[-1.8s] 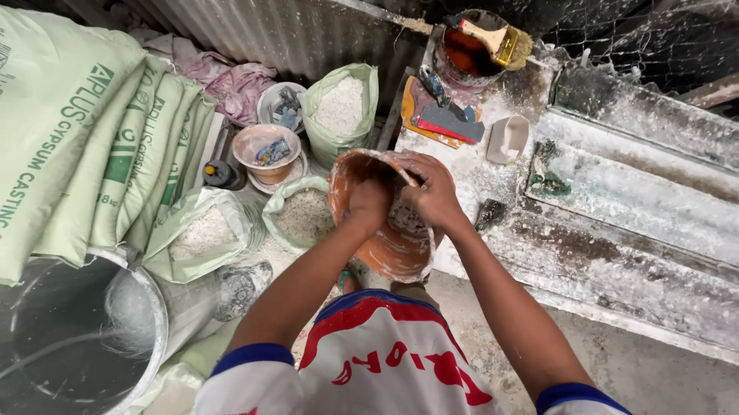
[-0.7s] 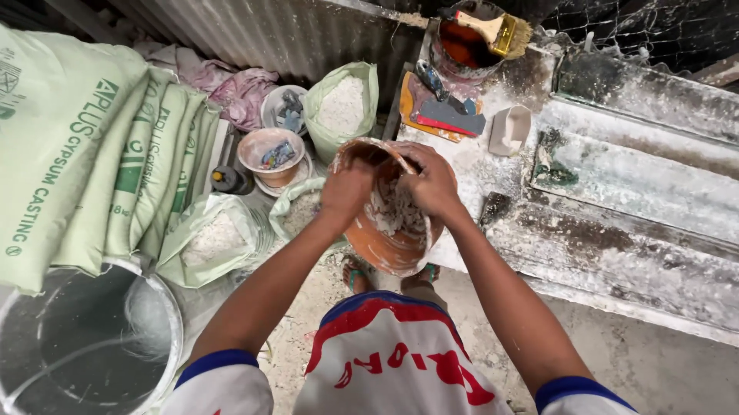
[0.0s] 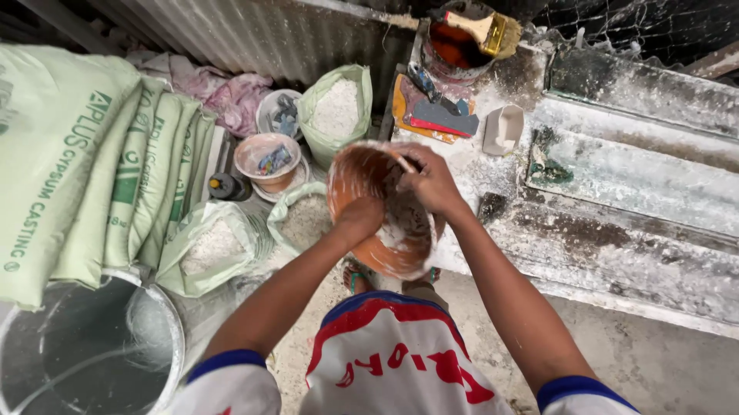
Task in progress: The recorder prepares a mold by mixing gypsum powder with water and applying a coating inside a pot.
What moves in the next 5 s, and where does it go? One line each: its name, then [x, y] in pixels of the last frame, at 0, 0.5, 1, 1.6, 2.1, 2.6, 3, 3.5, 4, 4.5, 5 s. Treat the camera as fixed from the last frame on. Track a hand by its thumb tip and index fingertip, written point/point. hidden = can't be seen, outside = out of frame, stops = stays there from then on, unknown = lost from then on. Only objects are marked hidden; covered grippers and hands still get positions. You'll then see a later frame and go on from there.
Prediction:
orange plastic pot: [385, 209] [390, 209] [392, 207] [396, 203] [406, 199] [412, 205] [424, 199] [442, 211] [420, 200] stops
purple-handled putty knife: [386, 231] [373, 250] [419, 247] [417, 257] [427, 273] [444, 245] [456, 248] [431, 261] [471, 236] [452, 263] [477, 244]
left hand: [373, 189]/[369, 166] [407, 214]/[402, 225] [430, 221]/[424, 232] [432, 243]/[423, 248] [451, 240]/[447, 242] [459, 225]/[448, 240] [463, 232]/[456, 241] [443, 249]/[435, 252] [470, 200]/[469, 211] [469, 236]/[460, 250] [468, 202]/[470, 215]
right hand: [406, 185]/[392, 152] [422, 185]/[403, 153] [427, 183]/[407, 153] [434, 182]/[416, 150] [439, 174]/[435, 148] [450, 181]/[451, 159] [473, 186]/[479, 163] [482, 170]/[473, 157] [469, 167]/[458, 157] [462, 153]/[446, 147] [464, 153]/[451, 150]

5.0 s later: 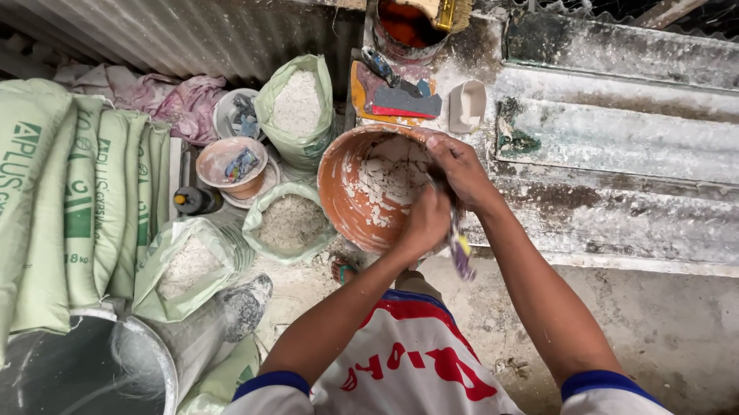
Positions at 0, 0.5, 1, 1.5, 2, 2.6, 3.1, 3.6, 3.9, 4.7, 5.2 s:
purple-handled putty knife: [455, 231] [418, 242] [426, 243] [424, 230] [426, 247] [434, 240] [420, 222] [409, 236] [409, 234] [417, 213] [394, 232]
left hand: [441, 189]/[445, 202] [430, 228]/[422, 235] [439, 200]/[443, 210] [447, 208]/[437, 217] [440, 197]/[437, 203] [438, 200]/[433, 200] [427, 201]/[420, 201] [431, 207]/[423, 206] [428, 188]/[429, 178] [432, 189]/[433, 172] [411, 208]/[409, 206]
right hand: [430, 141]/[417, 137] [444, 141]/[432, 138] [443, 134]/[428, 132] [453, 143]/[435, 139] [433, 145]/[421, 146] [417, 150]/[409, 151] [426, 142]/[415, 141] [413, 152]/[407, 155] [411, 149]/[406, 152] [399, 154]/[393, 150] [400, 146]/[392, 149]

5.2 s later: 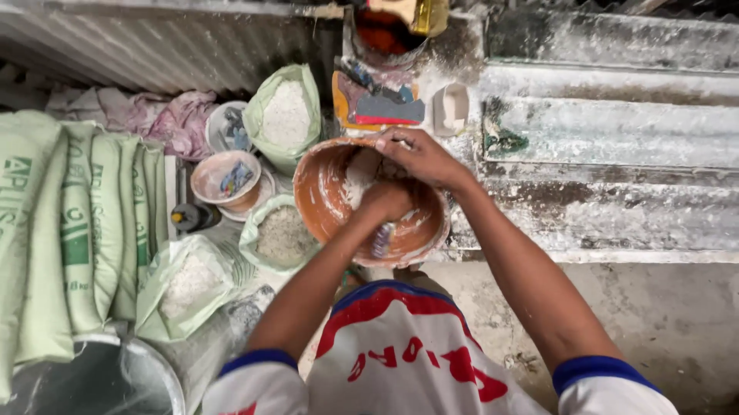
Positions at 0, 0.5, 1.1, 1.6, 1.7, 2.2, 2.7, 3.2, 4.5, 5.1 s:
orange plastic pot: [371, 201] [361, 200] [363, 196] [401, 178] [412, 180] [385, 180] [367, 198] [358, 198] [355, 193] [351, 192]
purple-handled putty knife: [385, 231] [360, 248] [363, 247] [376, 249] [385, 246] [385, 239] [420, 211] [386, 235] [399, 253] hidden
left hand: [401, 206]/[399, 204] [395, 205]/[390, 202] [381, 218]/[394, 211] [387, 220]/[379, 212] [397, 222]/[378, 199] [394, 209]/[385, 187] [419, 177]/[420, 185] [413, 201]/[411, 184] [398, 221]/[393, 221] [393, 189]/[383, 181]
right hand: [380, 145]/[373, 148] [355, 146]/[351, 145] [364, 140]/[362, 143] [422, 129]/[433, 120] [417, 125]/[423, 118] [446, 171]/[451, 149] [385, 153]/[373, 131] [354, 150]/[343, 135] [336, 145]/[331, 133] [340, 138]/[335, 132]

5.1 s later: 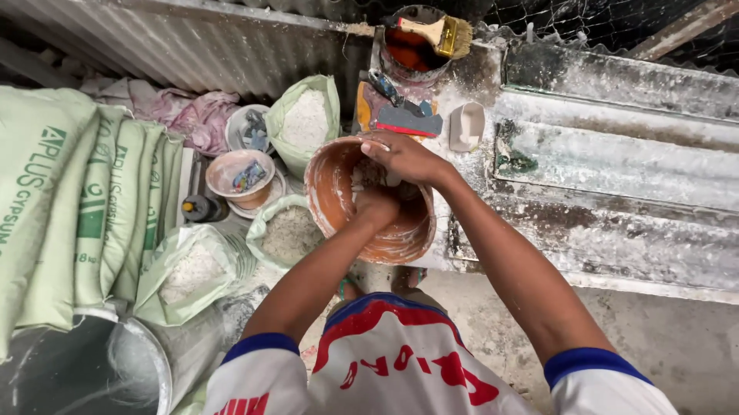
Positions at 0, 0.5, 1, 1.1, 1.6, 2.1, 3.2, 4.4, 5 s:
orange plastic pot: [369, 199] [378, 202] [378, 202] [376, 203] [373, 199] [373, 206] [375, 198] [376, 184] [377, 180]
left hand: [407, 202]/[397, 194] [408, 211]/[401, 191] [406, 197]/[404, 195] [384, 186]/[385, 181] [363, 189]/[367, 176] [370, 184]/[370, 183] [377, 189]/[373, 190] [354, 171]/[358, 155] [337, 180]/[325, 185]
right hand: [364, 148]/[358, 142] [371, 152]/[365, 142] [379, 147]/[373, 142] [373, 151]/[373, 140] [374, 147]/[373, 141] [367, 181]/[364, 163] [397, 161]/[397, 147] [365, 117]/[364, 122] [371, 111]/[365, 116]

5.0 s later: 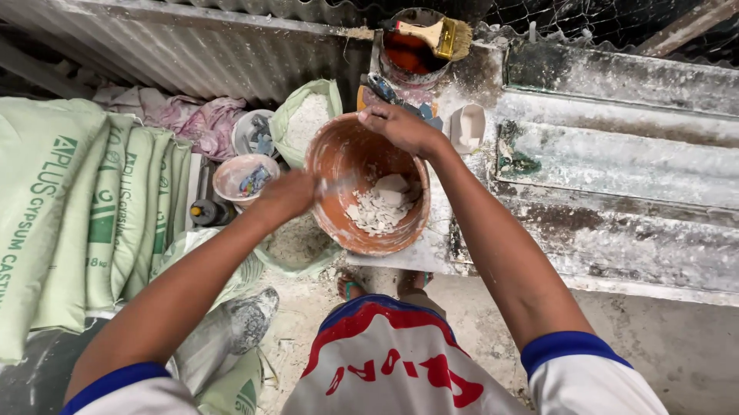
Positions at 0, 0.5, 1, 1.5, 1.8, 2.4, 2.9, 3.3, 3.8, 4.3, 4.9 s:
orange plastic pot: [368, 184] [378, 183] [375, 182] [378, 189] [389, 180] [407, 192] [403, 205] [403, 205] [403, 203] [404, 199] [430, 201]
purple-handled putty knife: [323, 187] [342, 222] [308, 193] [327, 223] [359, 161] [399, 168] [405, 171] [409, 173] [415, 177] [415, 180] [444, 226]
left hand: [329, 184]/[318, 189] [337, 237]/[336, 227] [307, 203]/[324, 182] [312, 212]/[343, 195] [351, 181]/[349, 165] [407, 192]/[416, 185] [426, 219]/[428, 218] [427, 207]/[439, 203] [415, 197]/[438, 180] [403, 187]/[414, 173] [450, 238]/[434, 215]
right hand: [361, 117]/[357, 121] [378, 113]/[375, 121] [376, 118]/[373, 120] [383, 123]/[377, 128] [408, 112]/[410, 107] [456, 140]/[444, 135] [444, 157]/[433, 153] [446, 155]/[434, 154] [446, 149]/[432, 150] [449, 147]/[437, 146] [465, 150]/[466, 148]

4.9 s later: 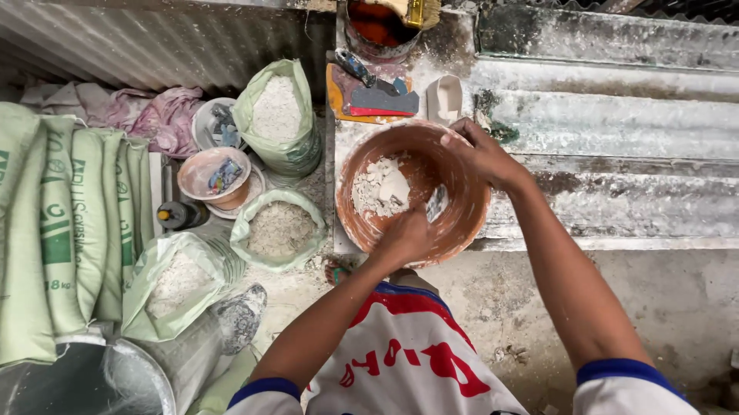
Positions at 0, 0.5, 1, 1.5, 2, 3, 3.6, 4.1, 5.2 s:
orange plastic pot: [412, 193] [399, 210] [397, 214] [382, 197] [377, 205] [411, 167] [406, 171] [411, 168] [398, 164]
purple-handled putty knife: [427, 216] [439, 264] [395, 257] [384, 280] [363, 259] [329, 225] [309, 250] [356, 265] hidden
left hand: [435, 228]/[417, 205] [443, 220]/[435, 224] [417, 241]/[412, 239] [404, 259]/[394, 265] [350, 237]/[342, 241] [349, 234]/[324, 219] [315, 248]/[282, 255] [354, 265]/[344, 253] [338, 175]/[330, 165]
right hand: [445, 139]/[444, 134] [430, 170]/[419, 149] [420, 164]/[408, 148] [408, 136]/[408, 126] [390, 144]/[390, 135] [463, 163]/[457, 129] [458, 161]/[452, 133] [462, 161]/[454, 133] [453, 156]/[452, 134]

